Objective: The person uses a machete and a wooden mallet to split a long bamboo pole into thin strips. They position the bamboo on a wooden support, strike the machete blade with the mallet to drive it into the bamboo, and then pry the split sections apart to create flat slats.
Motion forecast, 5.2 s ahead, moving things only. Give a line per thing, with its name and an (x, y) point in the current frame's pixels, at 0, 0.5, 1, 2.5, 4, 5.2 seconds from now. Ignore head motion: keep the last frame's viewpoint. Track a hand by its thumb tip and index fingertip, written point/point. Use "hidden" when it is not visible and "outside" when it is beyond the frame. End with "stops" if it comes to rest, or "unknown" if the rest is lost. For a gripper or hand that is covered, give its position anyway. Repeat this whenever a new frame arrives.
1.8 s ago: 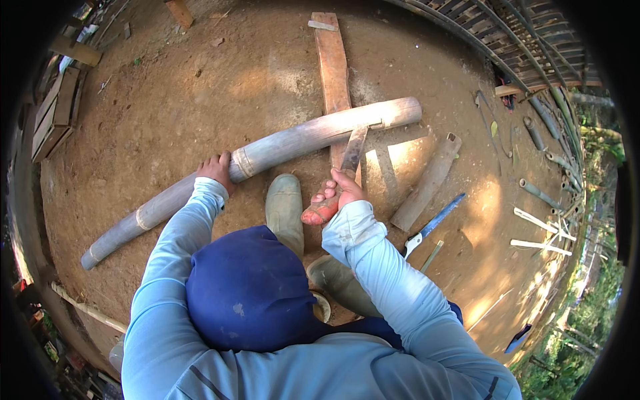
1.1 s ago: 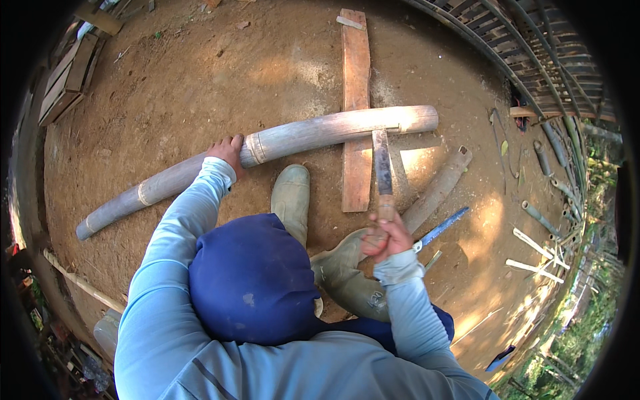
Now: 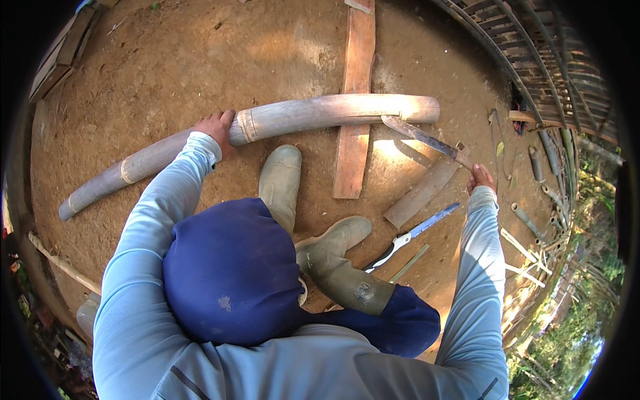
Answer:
long bamboo pole: (247, 125) (241, 128) (243, 126) (307, 128) (315, 126) (315, 126)
machete: (436, 144) (434, 127) (399, 178) (366, 198) (308, 158) (302, 150)
left hand: (230, 146)/(230, 115) (226, 148)/(227, 116) (227, 146)/(229, 115) (271, 153)/(274, 113) (276, 189)/(272, 174) (270, 173)/(266, 150)
right hand: (477, 164)/(480, 163) (479, 132)/(479, 132) (408, 232)/(404, 210) (348, 224)/(345, 226) (292, 220)/(299, 203) (336, 221)/(344, 214)

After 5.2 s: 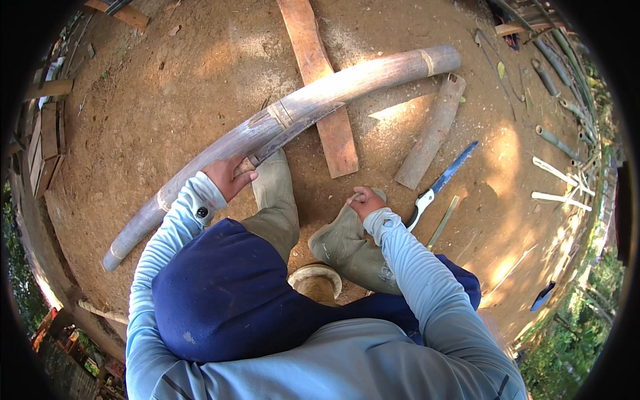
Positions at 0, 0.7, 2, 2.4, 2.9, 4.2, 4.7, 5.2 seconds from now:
machete: (277, 143) (278, 140) (273, 137) (276, 134) (278, 132) (285, 130) stops
wooden log mallet: (433, 132) (433, 132) (427, 143) (435, 93) (371, 97) (370, 88) (377, 95) (442, 116)
left hand: (252, 177)/(244, 157) (250, 173)/(242, 155) (248, 162)/(238, 164) (249, 159)/(240, 160) (251, 158)/(245, 153) (261, 151)/(257, 140) (265, 154)/(261, 141) (262, 166)/(256, 147)
right hand: (347, 200)/(355, 189) (350, 198)/(359, 187) (410, 165)/(416, 162) (380, 184)/(411, 157) (363, 175)/(390, 143) (368, 156)/(393, 126) (365, 168)/(392, 139) (418, 161)/(443, 149)

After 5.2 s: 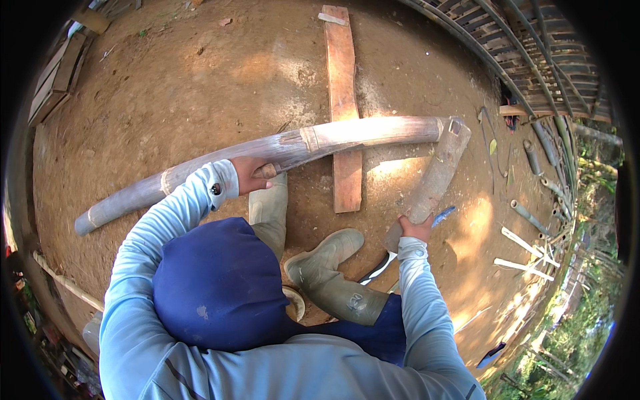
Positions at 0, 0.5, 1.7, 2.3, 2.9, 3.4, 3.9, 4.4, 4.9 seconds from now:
machete: (302, 160) (297, 163) (298, 168) (295, 169) (294, 168) (303, 178) (307, 179) (315, 169) (338, 191)
wooden log mallet: (433, 182) (420, 198) stops
left hand: (268, 183)/(266, 164) (254, 192)/(251, 174) (229, 180)/(229, 143) (225, 177)/(229, 142) (223, 178)/(229, 141) (226, 180)/(230, 144) (225, 178)/(225, 143) stops
right hand: (400, 215)/(424, 210) (319, 201)/(344, 190) (257, 169)/(257, 175) (256, 171)/(261, 173) (255, 173)/(263, 174) (269, 188)/(274, 189) (274, 183)/(277, 190) (282, 179)/(286, 185) (318, 215)/(325, 212)

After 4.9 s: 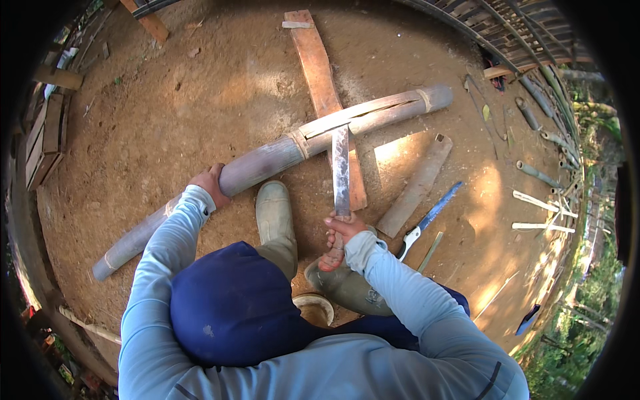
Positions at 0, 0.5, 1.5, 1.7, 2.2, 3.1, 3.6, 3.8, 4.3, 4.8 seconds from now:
machete: (341, 192) (377, 202) (381, 186) (378, 184) (371, 181) (377, 189) (368, 189) (368, 189) (389, 186) (373, 181)
left hand: (228, 199)/(221, 166) (232, 202)/(223, 170) (237, 201)/(227, 169) (237, 199)/(228, 167) (235, 201)/(226, 168) (240, 200)/(230, 167) stops
right hand: (327, 220)/(333, 215) (371, 226)/(375, 224) (372, 214)/(379, 212) (365, 212)/(373, 209) (360, 208)/(367, 208) (377, 213)/(376, 214) (352, 214)/(359, 213) (353, 214)/(361, 212) (389, 206)/(383, 205) (358, 198)/(363, 199)

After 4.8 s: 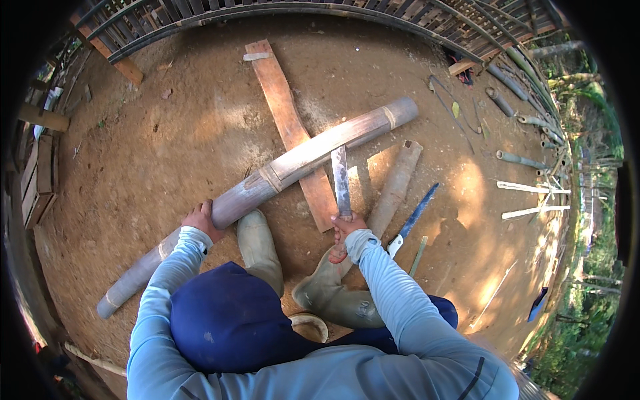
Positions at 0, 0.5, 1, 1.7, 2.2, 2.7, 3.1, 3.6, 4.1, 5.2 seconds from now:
long bamboo pole: (270, 178) (270, 181) (235, 196) (221, 203) (222, 202) (221, 203) (221, 201) (218, 197) (220, 204) (222, 202)
machete: (343, 198) (339, 202) (318, 212) (337, 210) (364, 193) (356, 191) (350, 188) (354, 171) (343, 187) (285, 194)
left hand: (221, 232)/(208, 202) (219, 235)/(207, 204) (195, 245)/(183, 217) (216, 227)/(202, 198) (217, 228)/(201, 198) (214, 227)/(201, 199) (214, 226)/(201, 197) (210, 223)/(201, 192) (216, 227)/(201, 199) (219, 226)/(201, 200)
right hand: (330, 216)/(336, 216) (326, 223)/(335, 221) (316, 238)/(320, 236) (349, 227)/(346, 230) (370, 207)/(367, 214) (359, 199)/(355, 205) (342, 216)/(350, 213) (354, 199)/(361, 192) (335, 210)/(341, 204) (291, 220)/(297, 211)

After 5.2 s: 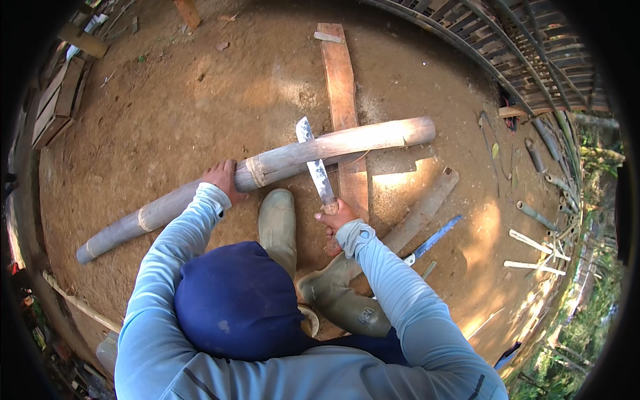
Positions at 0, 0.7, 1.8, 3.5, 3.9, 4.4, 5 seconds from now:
machete: (322, 183) (307, 178) (292, 184) (349, 206) (341, 223) (332, 203) (331, 193)
left hand: (245, 196)/(233, 163) (190, 208)/(178, 185) (191, 209)/(179, 185) (271, 168)/(269, 145) (271, 169)/(271, 148) (272, 173)/(274, 150) (277, 180)/(271, 159)
right hand: (321, 210)/(329, 203) (303, 207)/(312, 202) (284, 208)/(290, 205) (349, 240)/(350, 227) (368, 265)/(374, 248) (356, 233)/(364, 215) (350, 209)/(363, 201)

